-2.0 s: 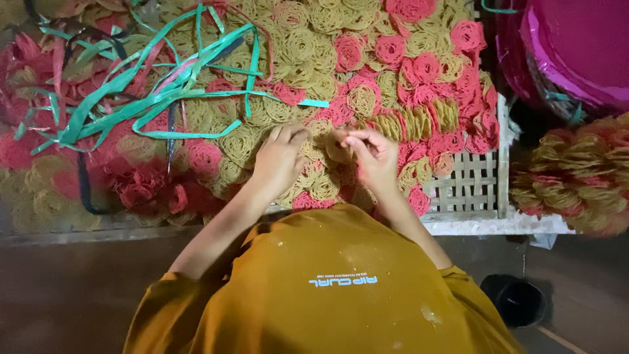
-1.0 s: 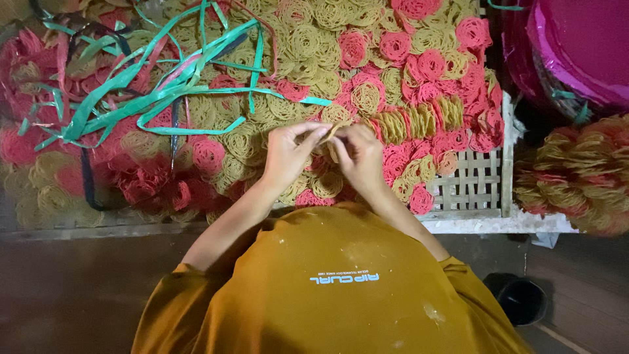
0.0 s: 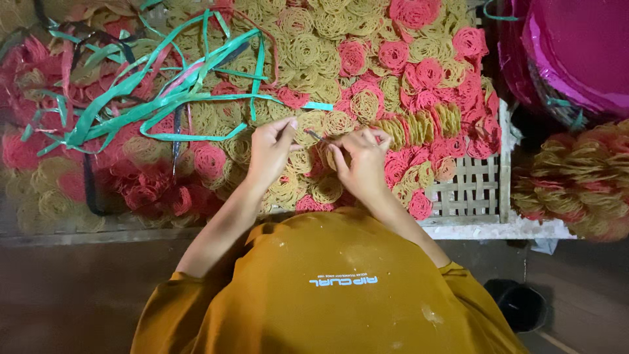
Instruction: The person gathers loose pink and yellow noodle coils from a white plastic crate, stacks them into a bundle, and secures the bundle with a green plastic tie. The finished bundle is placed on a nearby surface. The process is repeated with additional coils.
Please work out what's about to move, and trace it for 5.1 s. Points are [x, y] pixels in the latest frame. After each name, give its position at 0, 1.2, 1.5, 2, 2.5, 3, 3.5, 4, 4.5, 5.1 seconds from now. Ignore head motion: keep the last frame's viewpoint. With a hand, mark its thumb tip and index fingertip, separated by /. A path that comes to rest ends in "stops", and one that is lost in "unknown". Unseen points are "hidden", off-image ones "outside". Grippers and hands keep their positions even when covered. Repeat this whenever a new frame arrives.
yellow noodle coil: [311, 128] [333, 149] hidden hidden hidden hidden hidden hidden hidden hidden
yellow noodle coil: hidden hidden hidden hidden hidden [295, 154] [296, 147] [306, 128] [330, 135] [332, 148]
left hand: [295, 122]/[300, 116] [294, 118]/[307, 105] [299, 120]/[304, 113] [303, 118]/[307, 113] [318, 165]/[311, 127] [295, 157]/[301, 153] [290, 144]/[292, 136] [295, 132]/[294, 116] [315, 137]/[325, 130] [313, 87]/[321, 75]
right hand: [332, 146]/[338, 147] [349, 132]/[349, 122] [343, 127]/[341, 121] [363, 127]/[359, 122] [343, 139]/[337, 135] [319, 120]/[325, 121] [318, 114]/[324, 119] [327, 140]/[332, 141] [327, 143]/[332, 141] [345, 141]/[341, 141]

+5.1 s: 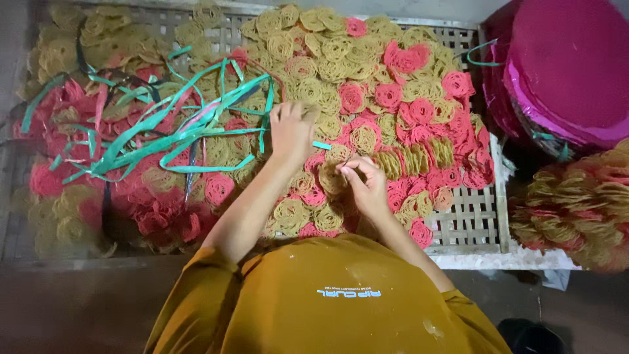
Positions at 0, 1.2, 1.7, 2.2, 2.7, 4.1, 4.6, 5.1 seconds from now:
yellow noodle coil: hidden hidden hidden [325, 128] [325, 133] [331, 171] hidden hidden
left hand: [315, 124]/[322, 114] [342, 155]/[347, 150] [324, 130]/[312, 113] [320, 126]/[315, 120] [317, 145]/[314, 143] [322, 97]/[315, 70] [304, 117]/[304, 129] [313, 142]/[323, 132]
right hand: [343, 170]/[340, 171] [344, 162]/[342, 155] [342, 152]/[342, 151] [339, 152]/[339, 152] [334, 156]/[335, 157] [338, 163]/[336, 162] [333, 154]/[332, 155] [330, 155]/[330, 155]

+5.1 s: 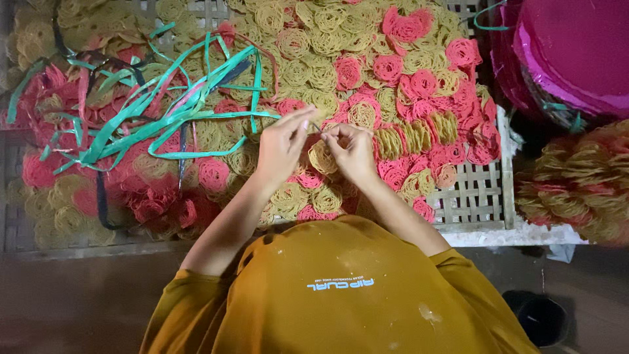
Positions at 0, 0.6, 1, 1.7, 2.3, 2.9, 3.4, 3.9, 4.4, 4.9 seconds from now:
strung bundle of yellow and pink noodle coils: [393, 141] [404, 136] [412, 130] [406, 133] [400, 139] [405, 134] [411, 132] [400, 141] [400, 146] [390, 148]
pink noodle coil: [348, 72] [348, 72] [348, 72] [326, 86] [320, 121] [320, 147] [315, 154] [315, 148] hidden hidden
pink noodle coil: [387, 68] [387, 68] [387, 68] [387, 68] [387, 68] [387, 68] [387, 68] [315, 105] [319, 139] [306, 149]
yellow noodle coil: [319, 107] [328, 144] [333, 142] [327, 141] hidden hidden hidden hidden hidden hidden
left hand: [305, 122]/[316, 111] [325, 143]/[327, 140] [375, 92]/[380, 88] [327, 75]/[326, 68] [312, 126]/[310, 120] [323, 134]/[328, 128] [406, 79]/[403, 73] [318, 105]/[319, 87] [313, 155]/[321, 142] [299, 151]/[294, 143]
right hand: [325, 135]/[325, 136] [341, 146]/[341, 133] [347, 135]/[347, 137] [343, 129]/[340, 128] [333, 132]/[333, 132] [341, 128]/[337, 122] [342, 137]/[343, 136] [330, 137]/[330, 137] [321, 150]/[324, 150] [479, 140]/[474, 122]

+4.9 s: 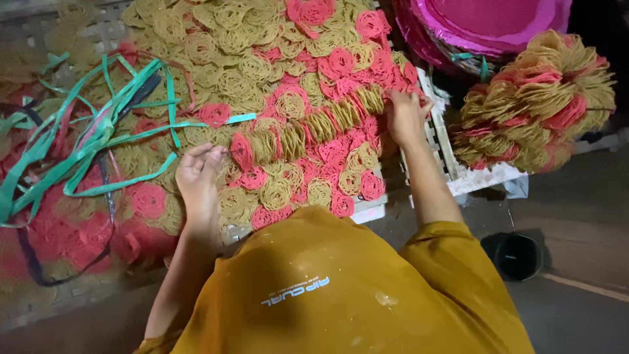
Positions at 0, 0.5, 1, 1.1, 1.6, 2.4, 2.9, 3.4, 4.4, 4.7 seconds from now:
strung bundle of yellow and pink noodle coils: [310, 129] [360, 109] [360, 127] [349, 128] [334, 125] [362, 112] [353, 116] [353, 111] [341, 117] [335, 114]
pink noodle coil: [241, 151] [303, 62] hidden hidden hidden hidden hidden hidden hidden hidden
left hand: [216, 153]/[210, 146] [308, 25]/[306, 22] [221, 121]/[220, 123] [215, 138]/[213, 136] [235, 149]/[226, 137] [334, 81]/[344, 81] [361, 92]/[367, 90] [357, 87]/[362, 81] [350, 80]/[354, 76] [310, 81]/[308, 63]
right hand: [392, 101]/[383, 85] [408, 93]/[409, 91] [429, 87]/[432, 92] [428, 90]/[431, 95] [415, 89]/[415, 89] [398, 75]/[399, 71] [382, 68]/[381, 61] [378, 74]/[376, 74] [352, 100]/[354, 93] [350, 117]/[352, 120]

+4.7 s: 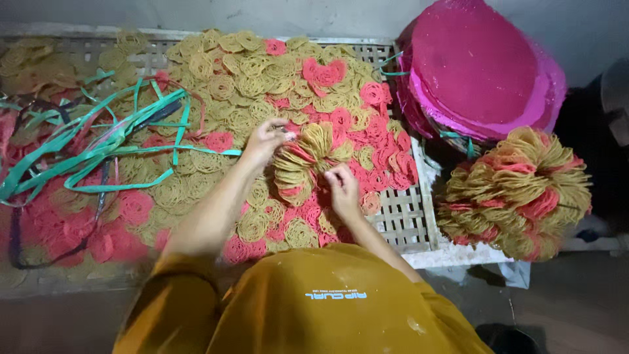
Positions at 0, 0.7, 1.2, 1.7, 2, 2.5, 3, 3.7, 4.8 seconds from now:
strung bundle of yellow and pink noodle coils: [310, 162] [320, 170] [321, 173] [327, 177] [325, 175] [328, 174] [328, 177] [329, 178] [317, 172]
left hand: [292, 131]/[294, 115] [293, 143]/[297, 144] [289, 138]/[294, 140] [331, 151]/[335, 152] [333, 143]/[338, 143] [336, 145]/[343, 141] [338, 149]/[345, 143] [335, 147]/[342, 138] [326, 154]/[331, 151]
right hand: [321, 167]/[324, 170] [350, 162]/[350, 167] [353, 155]/[351, 161] [346, 142]/[345, 145] [344, 136]/[341, 122] [341, 148]/[343, 142] [340, 156]/[343, 144] [344, 146]/[348, 139] [329, 166]/[334, 154]

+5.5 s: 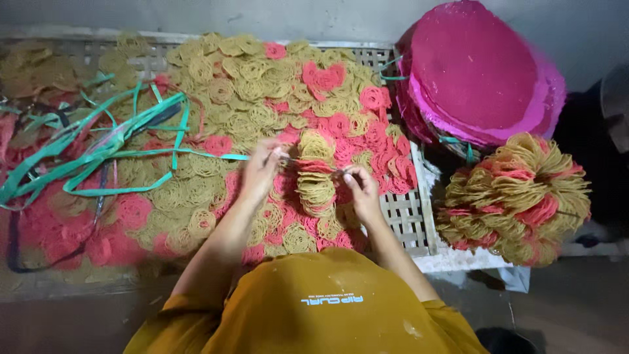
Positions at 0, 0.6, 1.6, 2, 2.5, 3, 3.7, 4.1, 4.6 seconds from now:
strung bundle of yellow and pink noodle coils: [316, 172] [315, 183] [369, 205] [372, 208] [367, 205] [388, 220] [539, 310] outside [608, 248]
left hand: [279, 147]/[286, 145] [285, 150]/[320, 157] [326, 180]/[369, 179] [329, 188]/[368, 185] [325, 188]/[363, 184] [355, 190]/[393, 197] [578, 339]/[571, 289] [565, 287]/[565, 266] [428, 238]/[424, 228]
right hand: [342, 172]/[342, 171] [336, 183]/[337, 169] [424, 233]/[428, 217] [443, 231]/[447, 224] [438, 238]/[438, 228] [429, 241]/[426, 241] [559, 338]/[529, 301] outside [582, 253]/[609, 238]

